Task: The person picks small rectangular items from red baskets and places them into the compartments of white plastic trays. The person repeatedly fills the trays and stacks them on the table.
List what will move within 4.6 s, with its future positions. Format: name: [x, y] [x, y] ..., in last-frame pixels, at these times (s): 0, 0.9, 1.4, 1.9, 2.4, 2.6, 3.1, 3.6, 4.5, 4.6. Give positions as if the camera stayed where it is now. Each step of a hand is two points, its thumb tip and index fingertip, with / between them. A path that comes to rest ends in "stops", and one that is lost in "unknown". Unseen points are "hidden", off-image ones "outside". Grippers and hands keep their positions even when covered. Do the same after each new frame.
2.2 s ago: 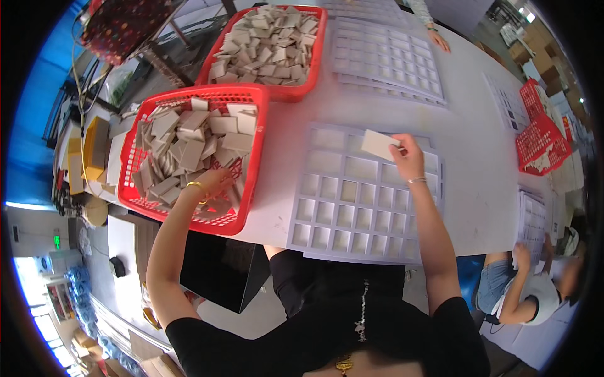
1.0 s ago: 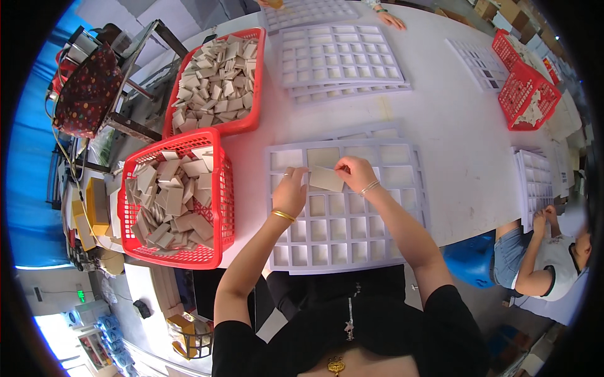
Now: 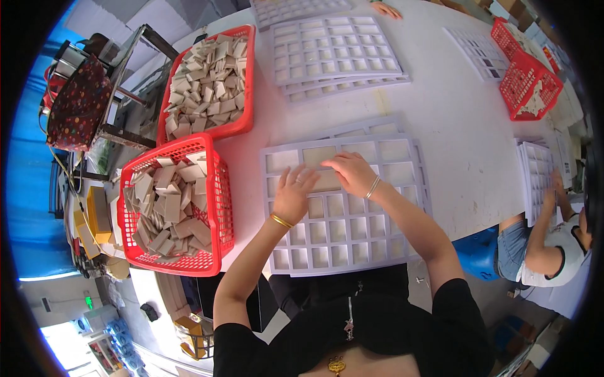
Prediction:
bunch of small beige cards: hidden hidden [219, 111] [260, 141] [290, 230] [300, 245] [309, 239] [286, 240] [277, 243] [267, 246]
left hand: [303, 190]/[315, 178] [222, 127]/[223, 106] [214, 112]/[211, 112] [243, 139]/[265, 132] [280, 232]/[292, 217] [291, 247]/[299, 230] [306, 239]/[311, 227] [282, 235]/[282, 228] [271, 238]/[272, 234] [261, 240]/[261, 236]
right hand: [339, 174]/[327, 167] [336, 197]/[333, 192] [336, 197]/[333, 191] [315, 165]/[310, 157] [343, 198]/[339, 187] [340, 198]/[338, 192] [328, 213]/[327, 209] [322, 223]/[323, 221] [343, 223]/[342, 219] [342, 222]/[340, 218]

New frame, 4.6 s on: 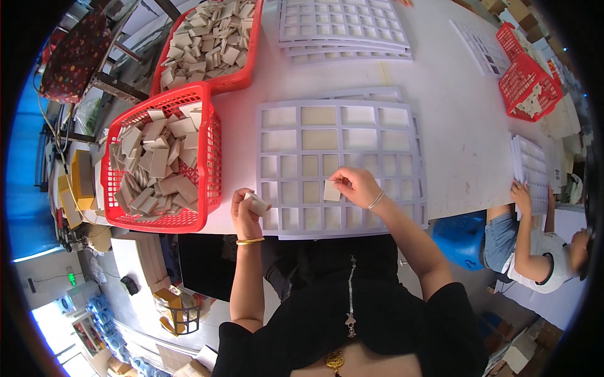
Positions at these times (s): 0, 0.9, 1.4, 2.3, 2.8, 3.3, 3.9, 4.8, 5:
white compartment tray: [338, 167] [339, 170] [371, 155] [528, 163] stops
bunch of small beige cards: [256, 205] hidden hidden [326, 192] hidden hidden hidden hidden hidden
small beige square card: hidden hidden hidden [326, 192] [318, 156] [326, 156] stops
large beige rectangular card: hidden hidden hidden hidden hidden hidden hidden [313, 172] [333, 155]
large beige rectangular card: hidden hidden hidden hidden hidden hidden hidden [288, 173] [306, 165]
left hand: [250, 198]/[251, 193] [257, 191]/[250, 184] [293, 190]/[283, 173] [310, 167]/[315, 158] [287, 192]/[267, 177] [277, 200]/[272, 180] [174, 160]/[170, 150] [292, 182]/[284, 165] [298, 169]/[293, 158]
right hand: [336, 184]/[335, 180] [411, 186]/[422, 173] [446, 180]/[451, 175] [341, 192]/[338, 182] [322, 152]/[318, 150] [337, 165]/[332, 161] [366, 175]/[363, 167] [317, 184]/[325, 158] [337, 169]/[346, 149]

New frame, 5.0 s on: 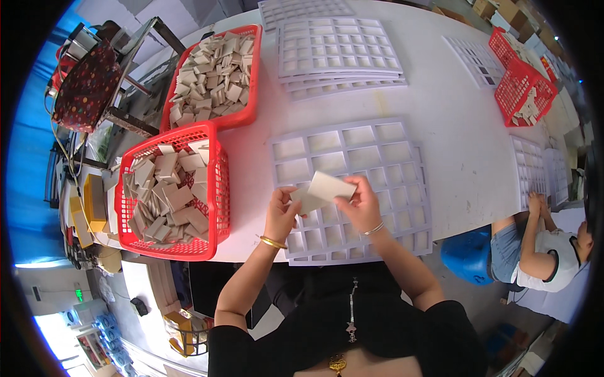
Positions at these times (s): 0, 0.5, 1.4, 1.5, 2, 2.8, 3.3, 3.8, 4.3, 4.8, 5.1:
large beige rectangular card: [332, 188] [387, 153] [320, 144] [321, 145] [323, 146] [320, 147] [321, 145] stops
large beige rectangular card: [307, 199] [328, 162] stops
bunch of small beige cards: hidden hidden hidden hidden hidden hidden [309, 153] [295, 206] [309, 214] [319, 218] [316, 218]
small beige square card: hidden hidden hidden hidden hidden hidden [329, 143] [343, 184] stops
left hand: [300, 202]/[296, 191] [315, 162]/[314, 154] [318, 183]/[328, 175] [319, 182]/[328, 176] [235, 90]/[236, 86] [211, 90]/[209, 85] [306, 156]/[315, 142] [289, 201]/[299, 195] [302, 202]/[311, 199] [309, 204]/[320, 199] [304, 203]/[315, 197]
right hand: [336, 200]/[344, 180] [396, 159]/[402, 148] [330, 145]/[329, 145] [329, 150]/[329, 149] [329, 160]/[326, 155] [326, 163]/[324, 158] [325, 146]/[327, 142] [348, 186]/[345, 175] [339, 188]/[339, 178] [330, 221]/[321, 208] [330, 210]/[326, 202]

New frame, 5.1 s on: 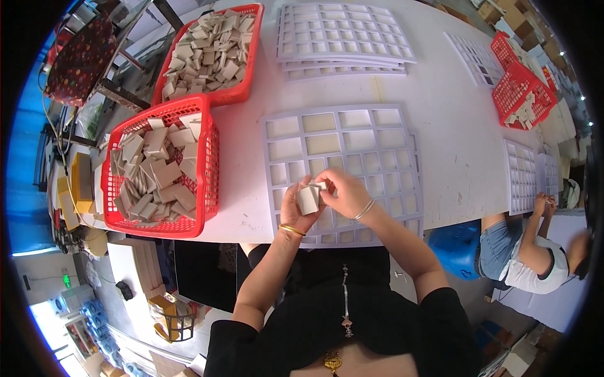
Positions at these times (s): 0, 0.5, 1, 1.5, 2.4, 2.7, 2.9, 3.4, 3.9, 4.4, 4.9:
white compartment tray: [340, 169] [340, 169] [340, 169] [340, 169] [340, 171] [340, 169] [339, 169] [450, 168] [521, 178] stops
bunch of small beige cards: [308, 199] [285, 205] [310, 200] [310, 202] hidden hidden hidden hidden hidden hidden hidden
small beige square card: hidden hidden hidden [316, 209] [340, 193] [338, 191] [338, 191] hidden hidden hidden hidden
left hand: [296, 182]/[308, 177] [276, 199]/[282, 191] [308, 189]/[318, 184] [294, 185]/[306, 185] [272, 189]/[265, 184] [266, 193]/[263, 185] [264, 190]/[261, 180] [393, 184]/[395, 160] [355, 183]/[347, 170] [178, 210]/[176, 205] [193, 154]/[184, 151]
right hand: [323, 191]/[320, 182] [328, 186]/[329, 183] [320, 199]/[315, 185] [327, 206]/[325, 197] [346, 195]/[344, 193] [406, 173]/[419, 163] [405, 180]/[418, 173] [506, 188]/[516, 191] [356, 206]/[355, 188] [337, 181]/[334, 176] [334, 188]/[332, 183]

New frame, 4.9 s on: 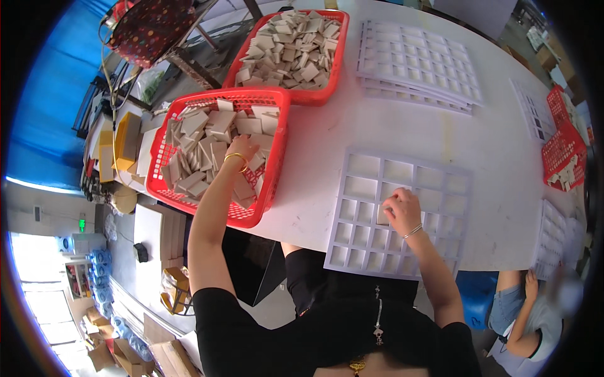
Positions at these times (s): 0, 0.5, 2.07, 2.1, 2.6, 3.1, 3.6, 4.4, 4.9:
large beige rectangular card: hidden hidden [455, 174] [452, 174] [408, 169] [400, 174] [399, 175] [400, 169] [401, 169]
left hand: [255, 145]/[245, 139] [264, 136]/[245, 130] [382, 186]/[382, 177] [382, 187]/[384, 178] [388, 205]/[396, 193] [385, 206]/[393, 196] [389, 213]/[400, 202] [303, 82]/[307, 54] [300, 59]/[296, 54]
right hand: [386, 212]/[386, 206] [380, 219]/[383, 214] [449, 186]/[455, 174] [447, 185]/[452, 174] [413, 169]/[412, 161] [404, 174]/[408, 167] [403, 179]/[405, 174] [394, 196]/[394, 188] [393, 196]/[394, 188]

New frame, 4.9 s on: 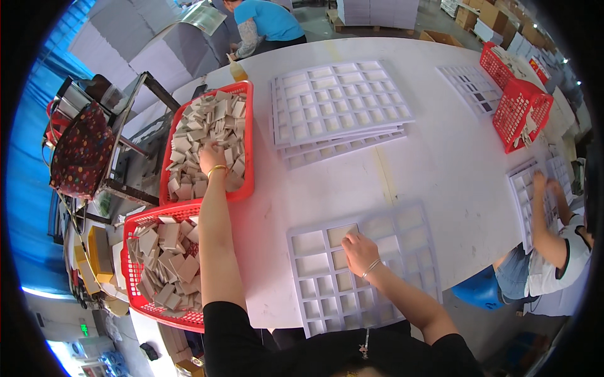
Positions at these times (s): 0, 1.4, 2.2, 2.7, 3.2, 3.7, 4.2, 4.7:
white compartment tray: [364, 271] [364, 271] [364, 271] [364, 271] [364, 271] [372, 268] [457, 232] [463, 229]
large beige rectangular card: [343, 235] [346, 267] [346, 267] [346, 267] [346, 267] [346, 267] [346, 267] hidden
bunch of small beige cards: hidden [323, 299] [317, 303] [326, 302] [279, 302] hidden hidden hidden
small beige square card: hidden hidden hidden [351, 293] [363, 295] [373, 292] hidden hidden
left hand: [220, 147]/[215, 143] [319, 297]/[320, 290] [317, 304]/[313, 297] [329, 295]/[326, 290] [287, 298]/[279, 291] [314, 306]/[311, 299] [354, 239]/[351, 232] [290, 183]/[283, 173]
right hand: [349, 252]/[347, 245] [365, 271]/[360, 266] [352, 299]/[351, 293] [361, 293]/[358, 286] [365, 295]/[362, 292] [434, 261]/[444, 247] [494, 203]/[509, 190] [400, 157]/[413, 138]

